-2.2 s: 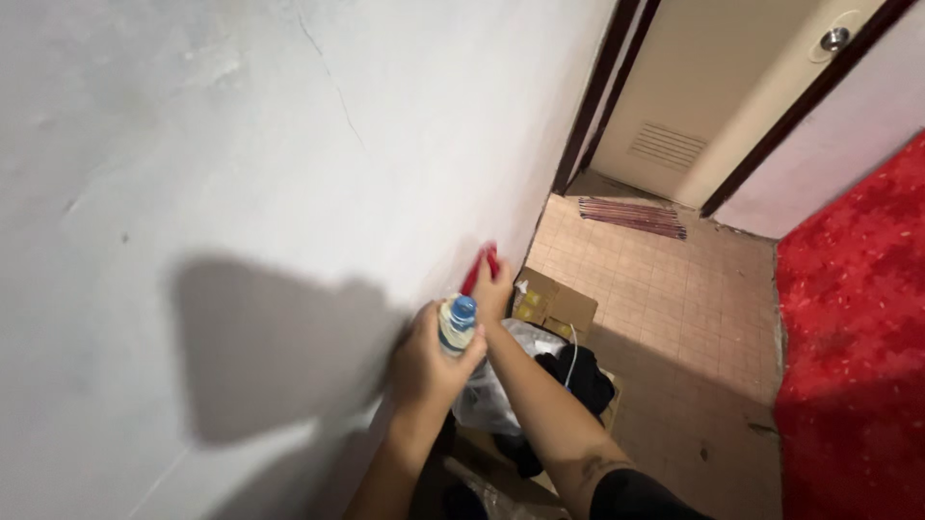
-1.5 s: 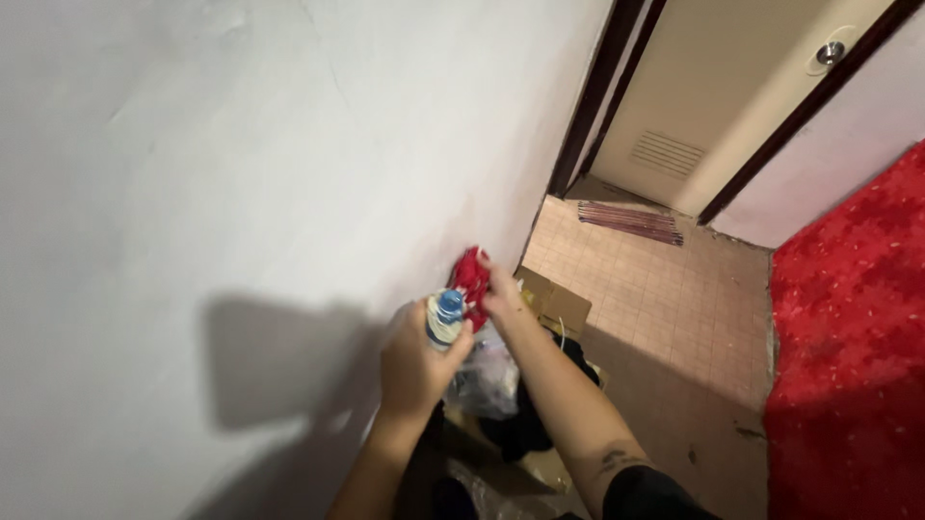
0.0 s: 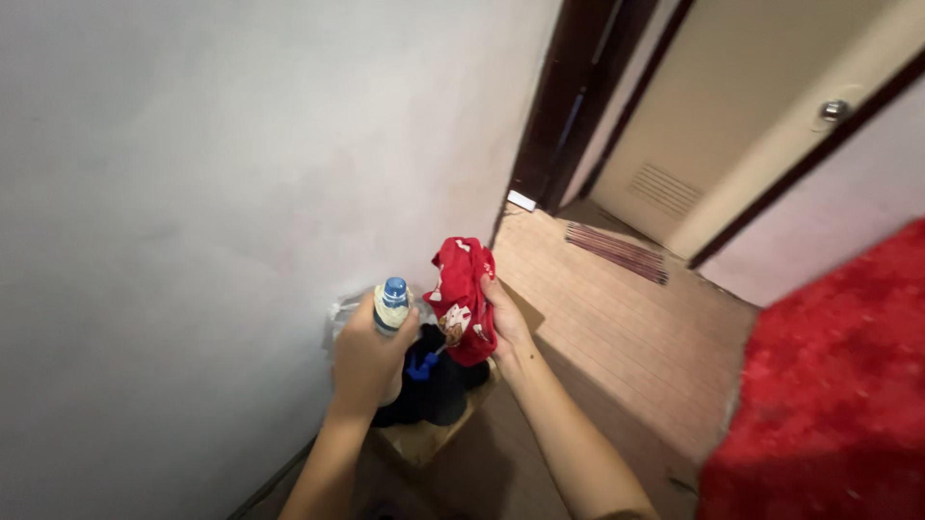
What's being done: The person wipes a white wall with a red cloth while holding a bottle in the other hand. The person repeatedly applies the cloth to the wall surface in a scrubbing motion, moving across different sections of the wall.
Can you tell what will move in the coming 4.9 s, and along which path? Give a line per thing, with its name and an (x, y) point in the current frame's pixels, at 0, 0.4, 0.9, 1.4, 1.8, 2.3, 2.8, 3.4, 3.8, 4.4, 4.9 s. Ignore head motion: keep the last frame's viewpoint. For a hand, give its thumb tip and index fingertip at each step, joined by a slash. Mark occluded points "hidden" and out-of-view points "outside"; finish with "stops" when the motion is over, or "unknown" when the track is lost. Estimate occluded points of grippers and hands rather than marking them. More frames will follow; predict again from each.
red patterned cloth: (462, 298) (453, 274) (467, 206) (473, 210) (463, 197) (406, 143) (362, 172) (308, 188) (316, 198) (288, 161) (305, 168)
taped bottle with blue neck: (390, 315) (372, 291) (424, 249) (414, 258) (411, 242) (400, 181) (389, 181) (380, 206) (377, 208) (365, 219) (374, 205)
left hand: (415, 310)/(399, 297) (397, 291)/(376, 274) (443, 258)/(419, 232) (469, 222)/(449, 220) (457, 209)/(436, 201) (422, 167)/(394, 166) (404, 167)/(375, 169) (392, 190)/(363, 197) (390, 191)/(360, 195) (379, 202)/(352, 209) (388, 189)/(361, 195)
right hand: (486, 274)/(468, 260) (488, 242)/(450, 231) (479, 188)/(470, 179) (471, 169)/(452, 170) (461, 148)/(439, 154) (407, 132)/(391, 113) (368, 197)/(345, 198) (320, 208)/(296, 207) (330, 220)/(301, 221) (315, 183)/(288, 179) (326, 192)/(293, 187)

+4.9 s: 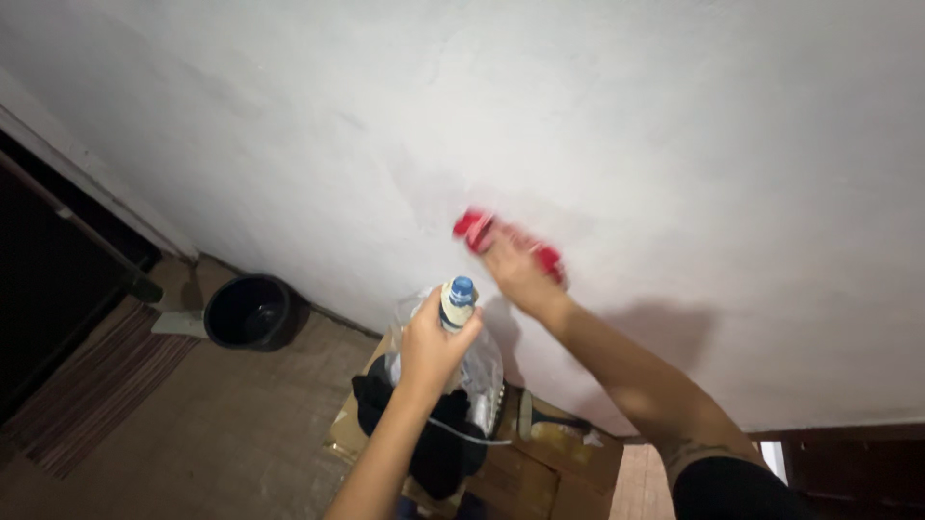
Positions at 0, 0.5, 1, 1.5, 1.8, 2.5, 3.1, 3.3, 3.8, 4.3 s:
red patterned cloth: (503, 240) (530, 260) (623, 265) (640, 270) (624, 287) (636, 310) (600, 335) (576, 334) (551, 332) (580, 357)
taped bottle with blue neck: (457, 308) (495, 310) (549, 312) (580, 328) (587, 343) (628, 362) (611, 410) (625, 411) (661, 359) (671, 372)
left hand: (479, 310)/(462, 291) (519, 313)/(502, 290) (575, 315)/(559, 295) (609, 332)/(590, 311) (616, 347)/(597, 322) (661, 363)/(640, 324) (607, 334)/(636, 341) (573, 325)/(599, 322) (518, 294)/(549, 293) (566, 324)/(575, 333)
right hand: (498, 268)/(480, 243) (520, 283)/(500, 261) (620, 284)/(603, 262) (639, 280)/(626, 255) (635, 302)/(626, 275) (627, 407)/(670, 318) (616, 416)/(625, 350) (629, 415)/(642, 348) (643, 374)/(671, 328) (631, 382)/(641, 334)

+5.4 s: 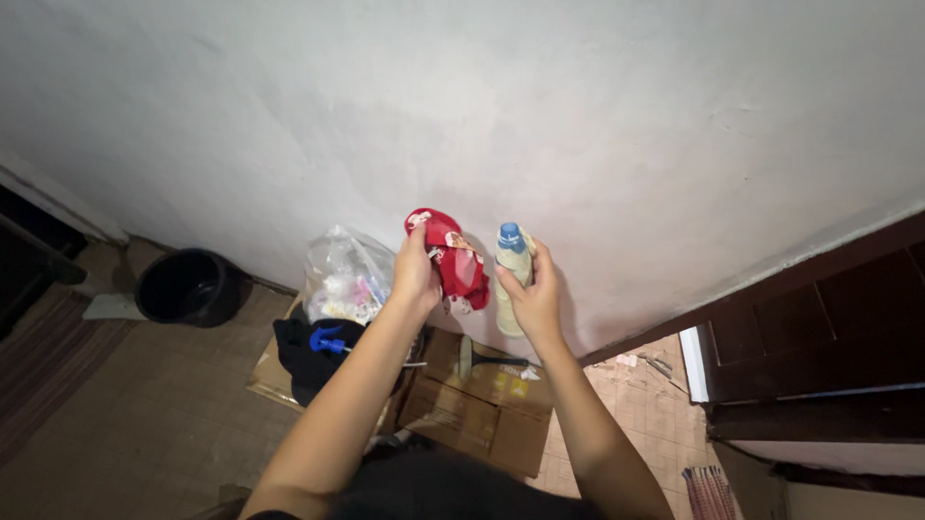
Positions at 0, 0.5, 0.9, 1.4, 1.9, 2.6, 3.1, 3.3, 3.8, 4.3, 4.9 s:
red patterned cloth: (449, 260) (474, 203) (462, 189) (542, 149) (531, 141) (496, 209) (476, 181) (389, 151) (380, 168) (429, 198) (392, 167)
taped bottle with blue neck: (512, 277) (510, 282) (543, 280) (629, 270) (664, 272) (598, 247) (582, 206) (574, 171) (566, 169) stops
left hand: (419, 224)/(434, 223) (473, 198)/(468, 195) (464, 189)/(463, 182) (548, 158)/(544, 142) (529, 142)/(522, 128) (482, 197)/(474, 186) (457, 173)/(452, 159) (368, 136)/(360, 125) (356, 147)/(352, 144) (414, 173)/(407, 168) (364, 146)/(362, 142)
right hand: (497, 268)/(518, 237) (498, 276)/(525, 249) (530, 270)/(561, 242) (618, 274)/(634, 236) (653, 274)/(667, 234) (586, 251)/(605, 211) (567, 214)/(592, 168) (560, 177)/(590, 126) (558, 170)/(582, 121) (555, 170)/(575, 121) (550, 166)/(572, 118)

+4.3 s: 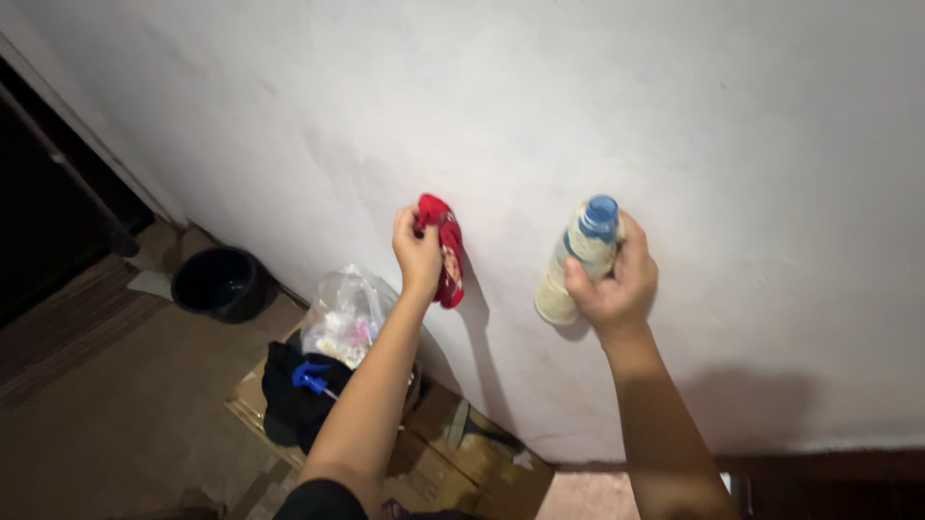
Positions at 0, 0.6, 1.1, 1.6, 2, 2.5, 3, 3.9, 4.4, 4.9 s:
red patterned cloth: (444, 248) (416, 208) (427, 232) (412, 221) (451, 248) (478, 235) (460, 210) (494, 215) (508, 260) (553, 216)
taped bottle with blue neck: (578, 259) (578, 257) (582, 252) (578, 249) (570, 251) (558, 252) (554, 255) (558, 252) (573, 255) (704, 407)
left hand: (434, 219)/(429, 213) (393, 181)/(393, 175) (403, 203)/(396, 190) (390, 192)/(387, 185) (421, 215)/(419, 198) (454, 213)/(458, 191) (437, 184)/(437, 157) (478, 188)/(490, 176) (500, 251)/(502, 234) (544, 199)/(547, 181)
right hand: (570, 259)/(606, 211) (566, 252)/(603, 206) (568, 250)/(606, 203) (568, 247)/(604, 202) (560, 247)/(595, 203) (548, 248)/(584, 204) (545, 252)/(577, 207) (549, 248)/(581, 204) (564, 253)/(599, 210) (702, 404)/(750, 366)

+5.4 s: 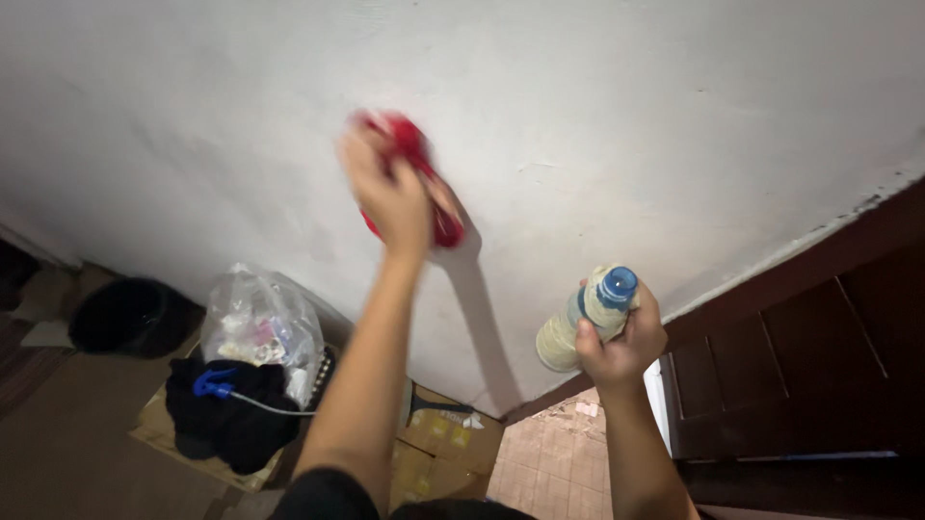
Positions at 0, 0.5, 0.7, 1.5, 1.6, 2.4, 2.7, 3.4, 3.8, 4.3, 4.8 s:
red patterned cloth: (413, 176) (524, 189) (548, 274) (564, 257) (573, 280) (620, 203) (645, 235) (684, 244) (704, 260) (537, 340) (493, 367)
taped bottle with blue neck: (587, 318) (652, 339) (667, 339) (676, 337) (676, 330) (713, 345) (741, 353) (790, 380) (782, 380) (733, 393) (555, 378)
left hand: (395, 164)/(391, 151) (540, 191)/(543, 165) (565, 265)/(576, 254) (580, 235)/(589, 235) (582, 275)/(593, 260) (622, 192)/(645, 167) (673, 235)/(695, 225) (718, 240)/(736, 233) (727, 263)/(754, 253) (529, 333)/(536, 319) (478, 351)/(478, 324)
right hand: (586, 317)/(616, 274) (650, 339)/(687, 294) (662, 339)/(698, 292) (672, 336)/(708, 290) (670, 334)/(706, 287) (706, 348)/(747, 301) (736, 351)/(782, 308) (787, 376)/(839, 341) (777, 375)/(832, 339) (730, 390)/(769, 349) (545, 395)/(557, 351)

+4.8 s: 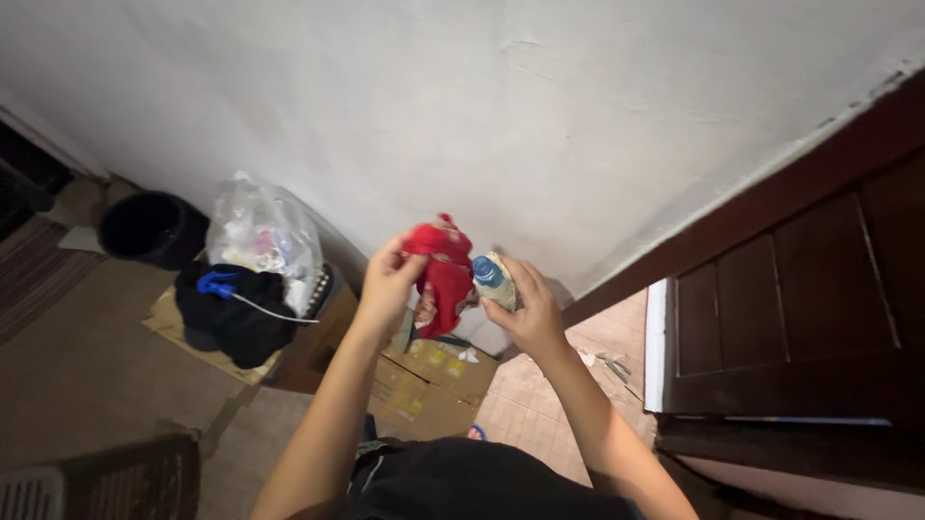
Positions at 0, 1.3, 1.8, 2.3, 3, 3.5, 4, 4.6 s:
red patterned cloth: (441, 272) (426, 269) (467, 265) (451, 243) (445, 226) (469, 234) (428, 212) (429, 187)
taped bottle with blue neck: (496, 285) (472, 276) (509, 282) (523, 280) (537, 282) (541, 278) (543, 278) (531, 277)
left hand: (427, 253)/(431, 229) (409, 246)/(407, 242) (449, 247)/(442, 234) (426, 225)/(420, 218) (439, 216)/(434, 219) (456, 218)/(451, 219) (412, 201)/(408, 201) (417, 174)/(415, 187)
right hand: (485, 300)/(501, 259) (460, 287)/(483, 256) (498, 288)/(521, 251) (512, 287)/(534, 250) (523, 286)/(544, 250) (528, 285)/(552, 247) (530, 283)/(555, 247) (519, 282)/(543, 243)

